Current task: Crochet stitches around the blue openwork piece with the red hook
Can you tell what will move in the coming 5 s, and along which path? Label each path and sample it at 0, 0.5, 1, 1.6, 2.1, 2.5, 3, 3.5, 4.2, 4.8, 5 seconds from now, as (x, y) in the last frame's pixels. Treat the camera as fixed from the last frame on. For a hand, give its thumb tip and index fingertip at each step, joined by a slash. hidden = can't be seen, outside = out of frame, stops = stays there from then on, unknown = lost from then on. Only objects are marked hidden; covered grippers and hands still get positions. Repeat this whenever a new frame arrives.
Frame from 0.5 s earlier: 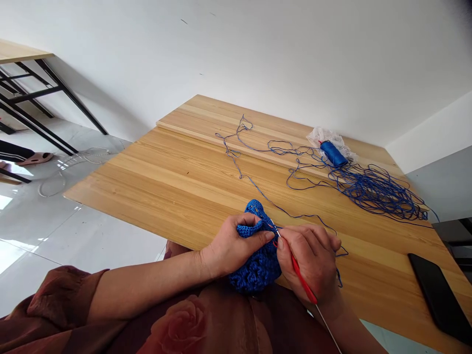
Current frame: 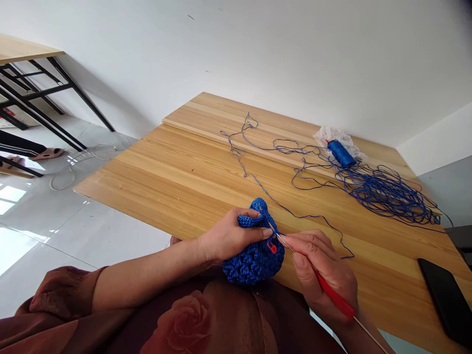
red-handled crochet hook: (329, 291) (343, 285) (330, 282) (336, 268) (341, 273) (328, 284) (303, 274) (304, 292) (337, 270) (311, 280) (311, 283)
left hand: (280, 232)/(272, 230) (281, 244)/(273, 246) (276, 229)/(275, 232) (271, 233)/(266, 234) (271, 232)/(266, 232) (271, 230)/(261, 230) (272, 231)/(270, 231) (273, 229)/(266, 230) (272, 236)/(270, 236) (278, 231)/(266, 235) (276, 231)/(266, 232)
right hand: (295, 255)/(281, 240) (298, 257)/(277, 255) (291, 247)/(281, 237) (294, 241)/(282, 239) (289, 244)/(279, 241) (283, 239)/(278, 240) (276, 239)/(279, 232) (282, 249)/(277, 237) (295, 251)/(278, 252) (285, 244)/(279, 234) (284, 246)/(278, 235)

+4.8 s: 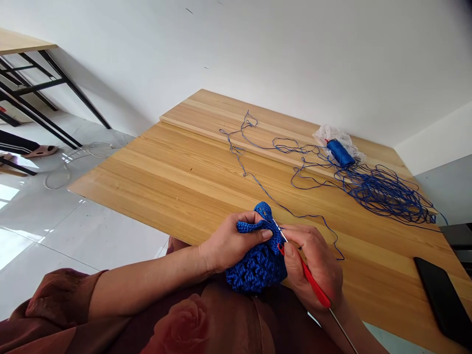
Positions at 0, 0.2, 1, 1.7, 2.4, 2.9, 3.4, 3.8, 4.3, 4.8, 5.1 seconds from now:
red-handled crochet hook: (313, 283) (313, 286) (306, 282) (313, 292) (332, 298) (325, 279) (329, 270) (331, 256) (333, 258) (328, 280) (305, 285)
left hand: (279, 234)/(267, 237) (277, 233)/(267, 234) (279, 238)/(275, 234) (275, 233)/(267, 233) (273, 239)/(266, 237) (278, 236)/(270, 236) (270, 226)/(270, 230) (269, 227)/(267, 231) (268, 229)/(266, 232) (269, 230)/(267, 232) (275, 234)/(271, 231)
right hand: (286, 246)/(280, 236) (285, 248)/(279, 237) (276, 248)/(280, 224) (287, 252)/(279, 241) (291, 265)/(271, 246) (285, 249)/(277, 237) (290, 241)/(277, 235) (294, 242)/(278, 239) (287, 254)/(272, 244) (278, 244)/(274, 240) (279, 241)/(278, 242)

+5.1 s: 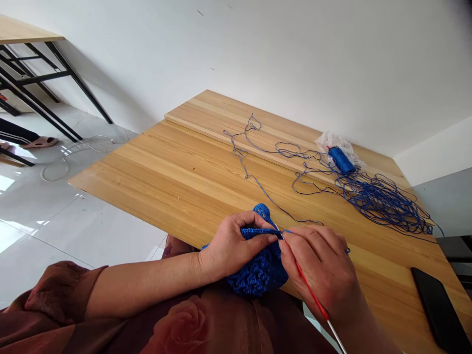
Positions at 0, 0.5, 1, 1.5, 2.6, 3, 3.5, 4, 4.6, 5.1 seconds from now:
blue openwork crochet piece: (259, 263) (258, 260) (257, 253) (258, 263) (257, 256) (255, 255) (255, 259) stops
red-handled crochet hook: (309, 290) (312, 286) (344, 298) (333, 289) (321, 290) (333, 302) (346, 275) (343, 282) (353, 268) (349, 269)
left hand: (279, 237)/(275, 234) (281, 238)/(272, 235) (276, 239)/(277, 241) (284, 247)/(281, 242) (285, 238)/(275, 237) (283, 236)/(273, 236) (286, 245)/(279, 244) (280, 237)/(274, 237) (278, 233)/(275, 238) (278, 237)/(275, 235)
right hand: (283, 244)/(281, 245) (277, 250)/(285, 230) (297, 260)/(280, 248) (290, 265)/(285, 257) (293, 253)/(290, 245) (296, 264)/(280, 244) (306, 252)/(284, 253) (302, 250)/(287, 243) (303, 250)/(289, 243) (307, 243)/(289, 240)

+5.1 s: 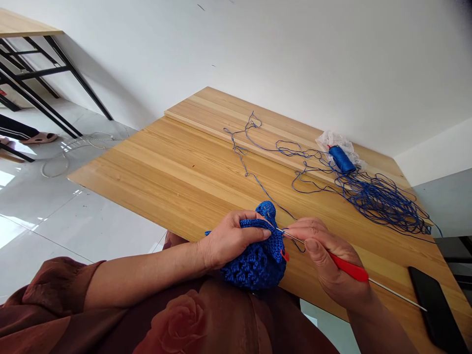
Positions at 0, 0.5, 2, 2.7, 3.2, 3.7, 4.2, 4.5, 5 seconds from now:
red-handled crochet hook: (344, 265) (346, 263) (310, 289) (302, 301) (338, 269) (310, 287) (308, 286) (314, 284) (318, 285)
left hand: (275, 234)/(272, 232) (276, 238)/(271, 234) (279, 238)/(271, 238) (272, 230)/(272, 230) (282, 253)/(275, 250) (283, 234)/(276, 237) (278, 231)/(280, 232) (280, 234)/(280, 234) (284, 238)/(281, 238)
right hand: (304, 240)/(286, 237) (298, 250)/(284, 239) (278, 254)/(284, 227) (280, 259)/(274, 241) (298, 257)/(284, 266) (288, 245)/(282, 236) (286, 243)/(279, 237) (286, 241)/(283, 231) (285, 245)/(288, 240)

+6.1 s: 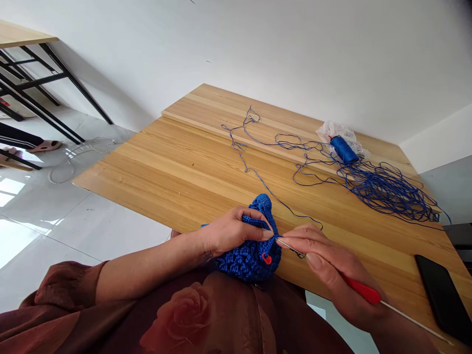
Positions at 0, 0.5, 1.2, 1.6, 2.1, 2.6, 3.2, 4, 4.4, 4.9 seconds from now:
red-handled crochet hook: (353, 284) (325, 275) (343, 250) (347, 249) (346, 255) (349, 253) (353, 262) stops
left hand: (286, 237)/(276, 236) (282, 235)/(280, 237) (274, 232)/(275, 233) (272, 230)/(271, 230) (272, 227)/(270, 227) (276, 229)/(272, 227) (280, 227)/(276, 224) (279, 226)/(278, 227) (279, 226)/(277, 225) (280, 228)/(274, 227)
right hand: (308, 258)/(282, 246) (287, 246)/(282, 232) (305, 238)/(286, 239) (297, 240)/(279, 240) (303, 233)/(284, 236) (297, 238)/(283, 238) (310, 231)/(292, 230) (309, 231)/(292, 230) (306, 234)/(292, 232) (301, 247)/(287, 235)

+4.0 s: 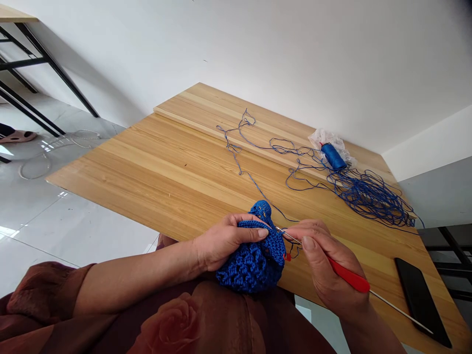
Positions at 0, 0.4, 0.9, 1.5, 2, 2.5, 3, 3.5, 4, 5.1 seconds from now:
red-handled crochet hook: (345, 274) (343, 275) (346, 275) (312, 293) (303, 293) (306, 301) (348, 275) (305, 288) (305, 292) (319, 297)
left hand: (272, 233)/(271, 233) (272, 233)/(270, 231) (273, 235)/(267, 233) (267, 234)/(266, 232) (276, 242)/(275, 239) (267, 231)/(269, 229) (274, 257)/(274, 255) (281, 240)/(269, 233) (280, 240)/(271, 234) (276, 236)/(267, 237)
right hand: (302, 238)/(285, 237) (298, 241)/(285, 239) (294, 254)/(280, 243) (280, 238)/(275, 239) (263, 254)/(274, 226) (281, 257)/(275, 241) (300, 260)/(282, 268) (282, 252)/(278, 236) (285, 252)/(275, 236) (291, 259)/(281, 244)

